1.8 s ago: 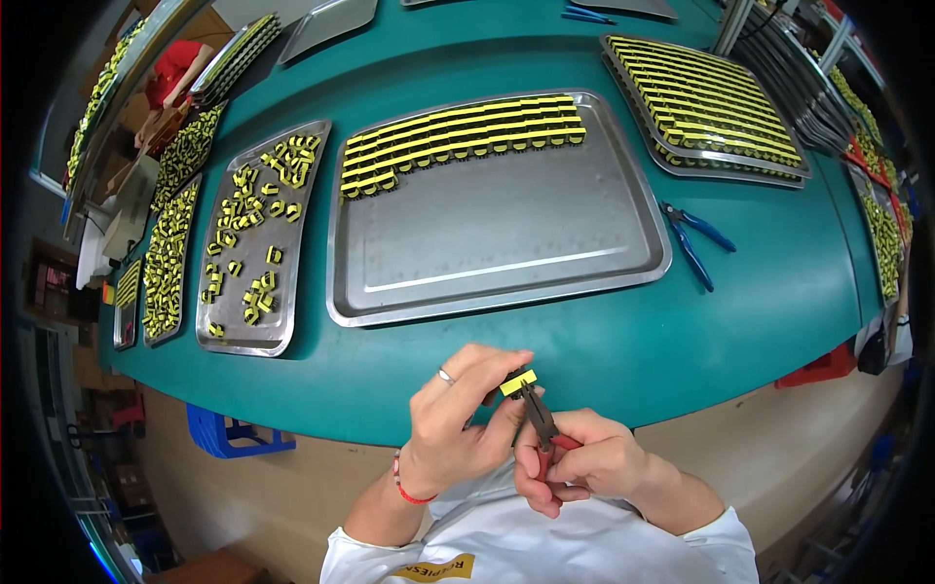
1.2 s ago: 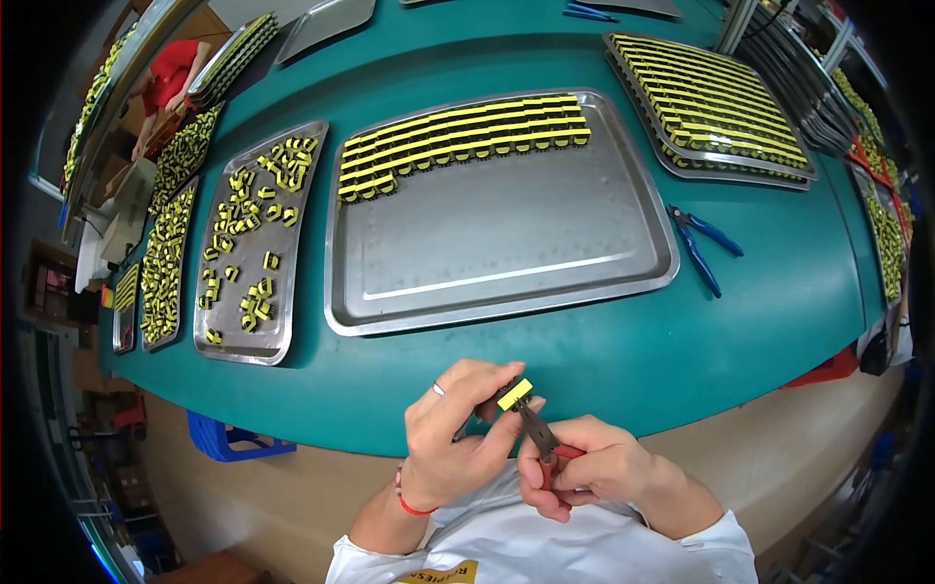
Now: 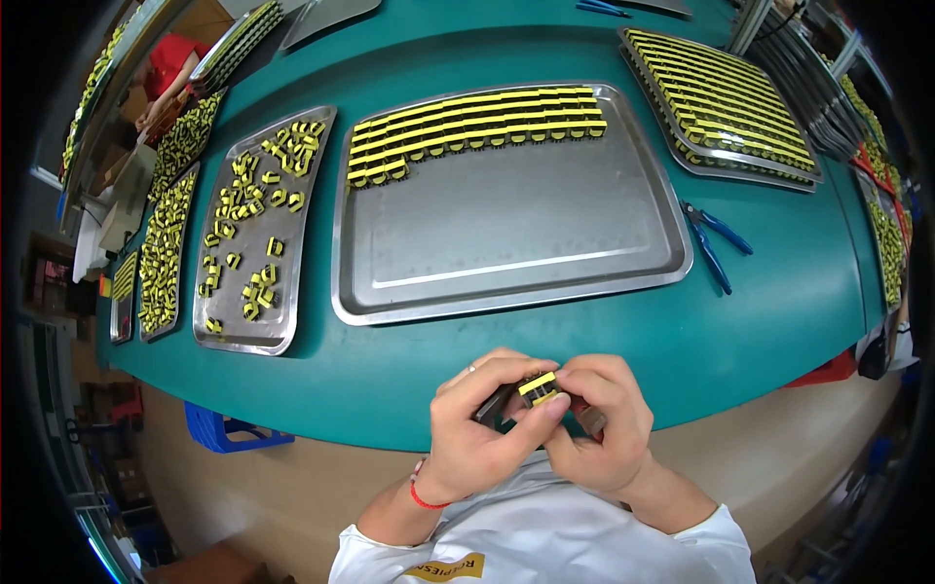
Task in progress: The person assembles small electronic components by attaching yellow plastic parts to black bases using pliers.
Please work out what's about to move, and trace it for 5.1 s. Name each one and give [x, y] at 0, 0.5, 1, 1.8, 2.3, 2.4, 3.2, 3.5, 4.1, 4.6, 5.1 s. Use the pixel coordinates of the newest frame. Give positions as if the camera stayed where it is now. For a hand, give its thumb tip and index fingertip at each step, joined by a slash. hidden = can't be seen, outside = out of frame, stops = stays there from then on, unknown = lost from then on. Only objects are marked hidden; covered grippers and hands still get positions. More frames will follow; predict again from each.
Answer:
red-handled needle-nose pliers: [589, 418] [585, 417] [583, 420] [606, 380] [587, 378] [570, 374] [574, 357] [614, 382] [591, 375] [596, 386] [635, 398]
dark square metal jig plate: [495, 406] [485, 389] [492, 400] [497, 378] [492, 376] [493, 383] [503, 376] [501, 398] [552, 400] [530, 400] [509, 400]
yellow and black component: [539, 390] [526, 397] [529, 402] [507, 383] [516, 378] [508, 371] [508, 366] [524, 400] [535, 396] [544, 393] [577, 390]
left hand: [553, 401]/[548, 367] [404, 369]/[537, 327] [425, 385]/[558, 343] [508, 341]/[533, 309] [512, 334]/[531, 311] [498, 325]/[533, 316] [499, 321]/[531, 304] [556, 382]/[541, 316] [573, 397]/[576, 303] [553, 392]/[575, 331] [464, 342]/[508, 314]
right hand: [538, 405]/[559, 375] [529, 418]/[539, 373] [528, 420]/[538, 378] [556, 383]/[562, 344] [540, 388]/[538, 354] [535, 384]/[527, 348] [542, 370]/[534, 334] [555, 419]/[560, 373] [563, 398]/[543, 366] [538, 412]/[546, 377] [555, 417]/[584, 374]

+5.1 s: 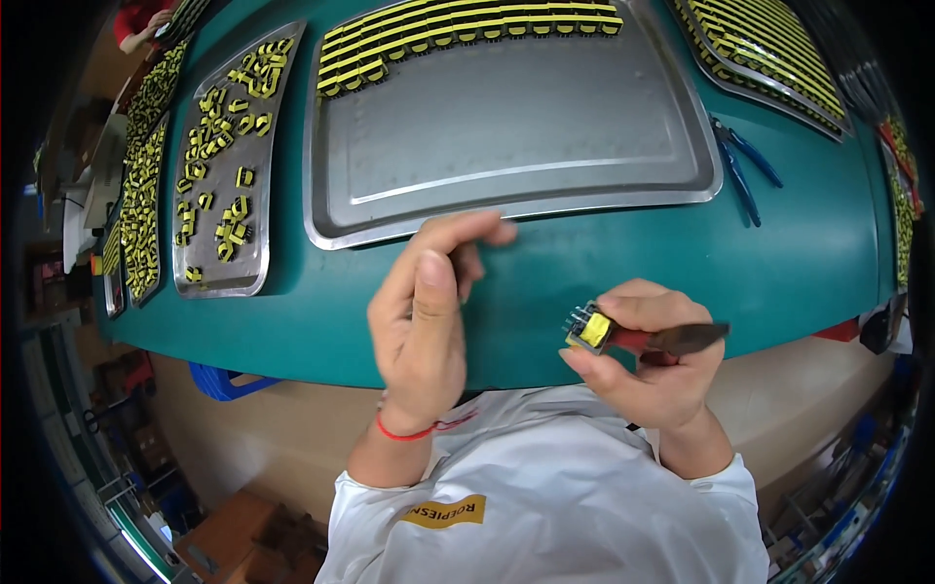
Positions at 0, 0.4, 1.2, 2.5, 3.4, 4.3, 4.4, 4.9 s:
red-handled needle-nose pliers: [660, 343] [632, 394] [575, 401] [566, 385] [625, 342] [517, 95] [469, 62] [405, 50]
dark square metal jig plate: [509, 340] [486, 340] [481, 332] [477, 345] [474, 334] hidden hidden hidden
yellow and black component: [592, 328] [577, 325] [513, 292] [515, 304] [527, 307] [443, 115] [418, 84] [398, 74]
yellow and black component: [245, 177] [245, 177] [245, 177] [245, 177] [245, 177] [231, 163] [230, 162] [222, 154]
left hand: [450, 270]/[507, 232] [564, 329]/[573, 292] [544, 307]/[522, 258] [535, 307]/[522, 265] [556, 319]/[537, 280] [249, 165]/[232, 164] [266, 174]/[250, 177] [231, 145]/[221, 140]
right hand: [564, 358]/[601, 310] [552, 349]/[595, 317] [600, 431]/[543, 409] [601, 438]/[540, 413] [574, 381]/[578, 344] [489, 133]/[499, 101] [455, 99]/[470, 76] [418, 69]/[429, 59]

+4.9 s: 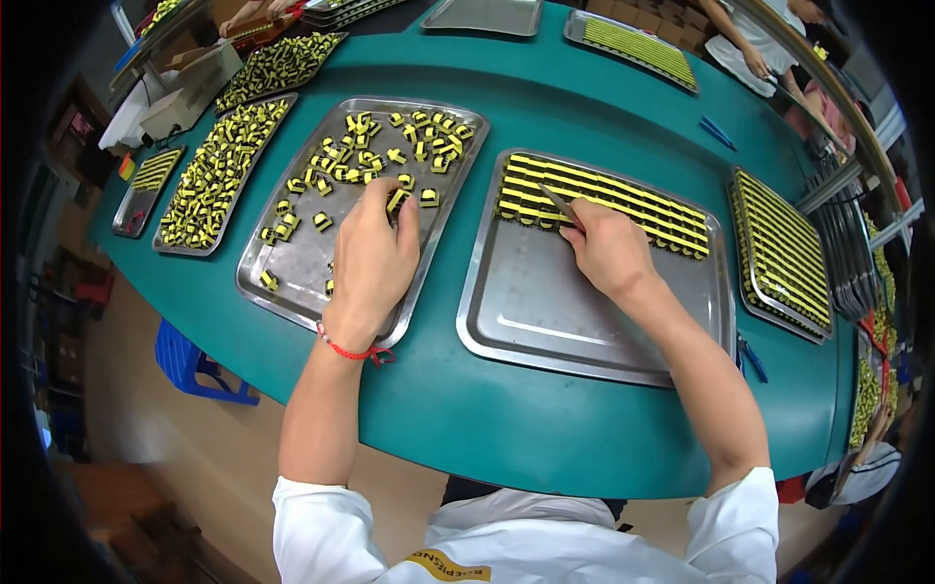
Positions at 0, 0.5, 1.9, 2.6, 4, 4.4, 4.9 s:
red-handled needle-nose pliers: [567, 209] [631, 354] [643, 467] [656, 480] [600, 498] [602, 497] [606, 490]
yellow and black component: [596, 251] [580, 234] stops
yellow and black component: [396, 200] [398, 198] [608, 445] [606, 437] [605, 435] [605, 435] [606, 444]
left hand: [411, 200]/[397, 185] [410, 211]/[412, 198] [607, 455]/[602, 435] [606, 447]/[602, 424] [588, 440]/[604, 425] [589, 441]/[604, 424] [591, 448]/[604, 431]
right hand: [570, 230]/[581, 226] [630, 390]/[618, 351] [596, 487]/[615, 458] [629, 494]/[628, 470] [609, 535]/[581, 517] [606, 532]/[578, 514] [620, 527]/[595, 512]

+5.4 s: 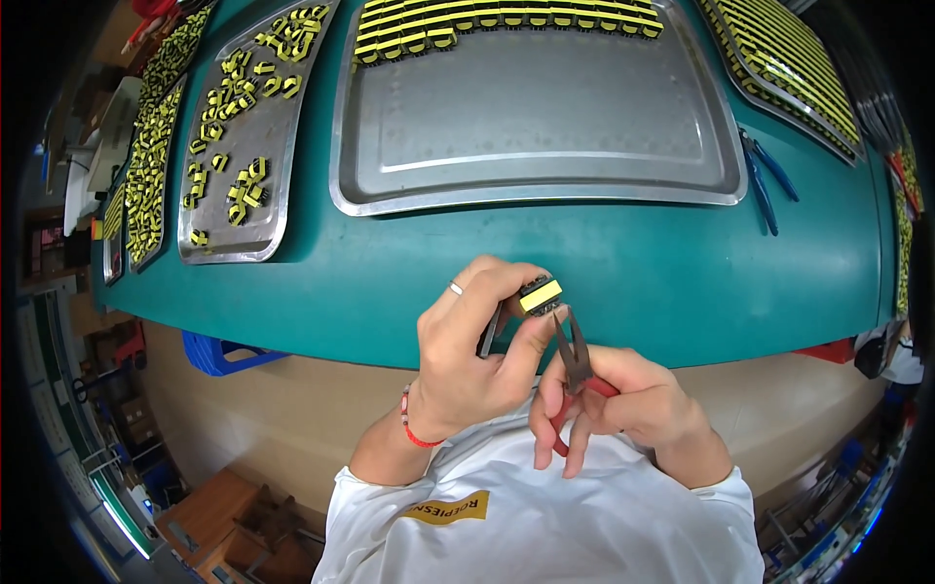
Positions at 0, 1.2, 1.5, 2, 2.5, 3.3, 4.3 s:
red-handled needle-nose pliers: [579, 375] [638, 359] [609, 348] [609, 352] [653, 318] [625, 316] [689, 77]
dark square metal jig plate: [491, 330] [483, 299] [508, 322] [524, 320] [512, 294] [570, 346] hidden
yellow and black component: [541, 295] [563, 356] [535, 338] [539, 335] hidden hidden [541, 40]
left hand: [546, 307]/[539, 283] [388, 254]/[519, 222] [411, 310]/[576, 247] [453, 299]/[593, 258] [535, 265]/[565, 212] [597, 336]/[628, 243] [298, 27]/[306, 28]
right hand: [602, 426]/[552, 409] [558, 381]/[580, 320] [539, 364]/[555, 309] [546, 354]/[559, 304] [581, 337]/[595, 268] [574, 336]/[565, 292] [596, 99]/[594, 62]

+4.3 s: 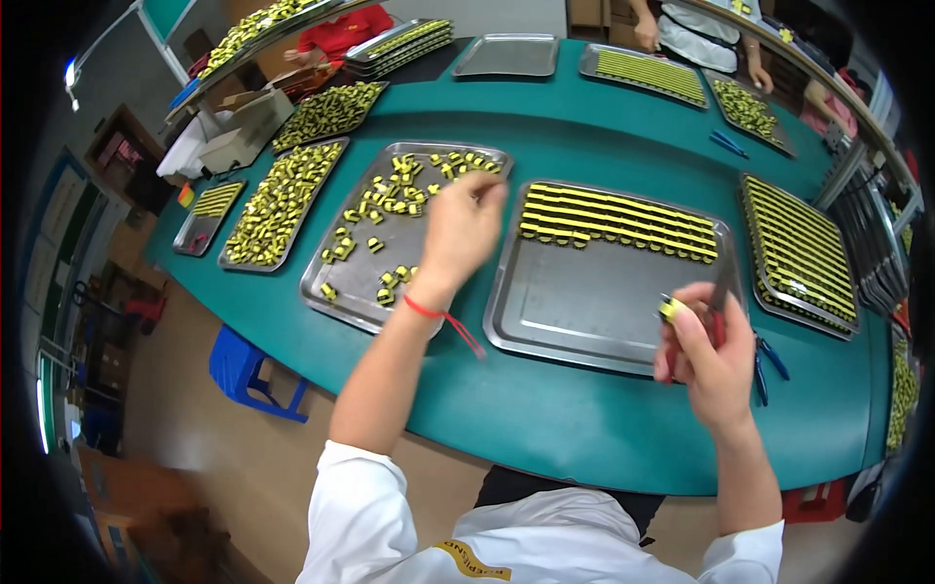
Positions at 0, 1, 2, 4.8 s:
red-handled needle-nose pliers: [716, 310] [592, 230] hidden hidden
yellow and black component: [672, 310] hidden [601, 244] [601, 244]
yellow and black component: hidden [464, 229] [445, 226] [458, 229]
left hand: [501, 190]/[498, 189] [464, 230]/[452, 217] [449, 225]/[440, 211] [463, 230]/[449, 216]
right hand: [671, 319]/[673, 296] [594, 248]/[607, 243] outside unknown

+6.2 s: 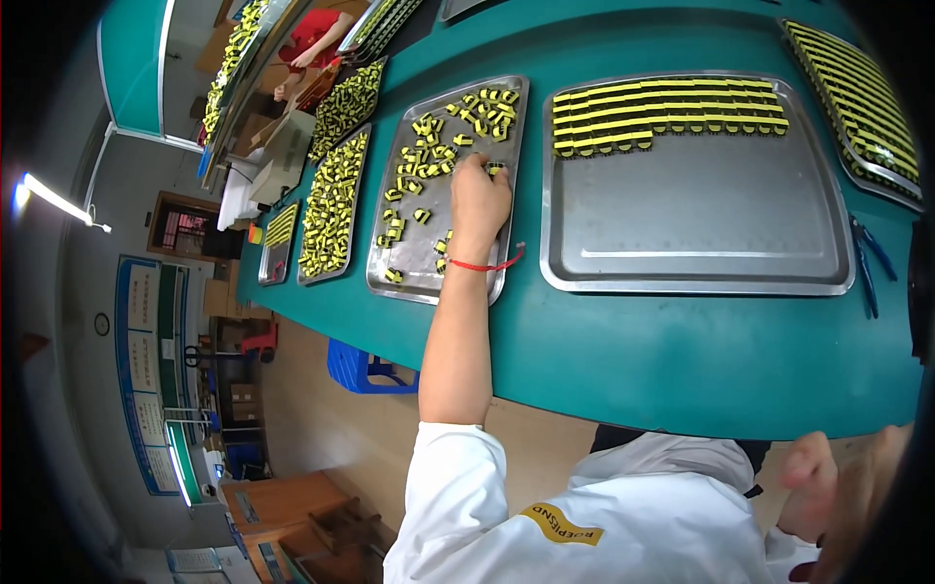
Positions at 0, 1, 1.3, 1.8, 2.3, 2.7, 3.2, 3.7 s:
red-handled needle-nose pliers: hidden [808, 390] [788, 377] [796, 408] [769, 401] [728, 430] [714, 431] [714, 443]
dark square metal jig plate: hidden hidden hidden hidden [655, 349] [659, 374] [658, 404] [654, 401]
yellow and black component: [494, 169] [479, 173] [482, 171] [456, 147] [701, 322] [705, 346] [705, 371] [705, 370]
left hand: [492, 173]/[474, 162] [488, 171]/[472, 161] [488, 170]/[475, 161] [473, 147]/[452, 143] [719, 336]/[711, 294] [715, 356]/[715, 318] [698, 369]/[720, 343] [700, 377]/[713, 345]

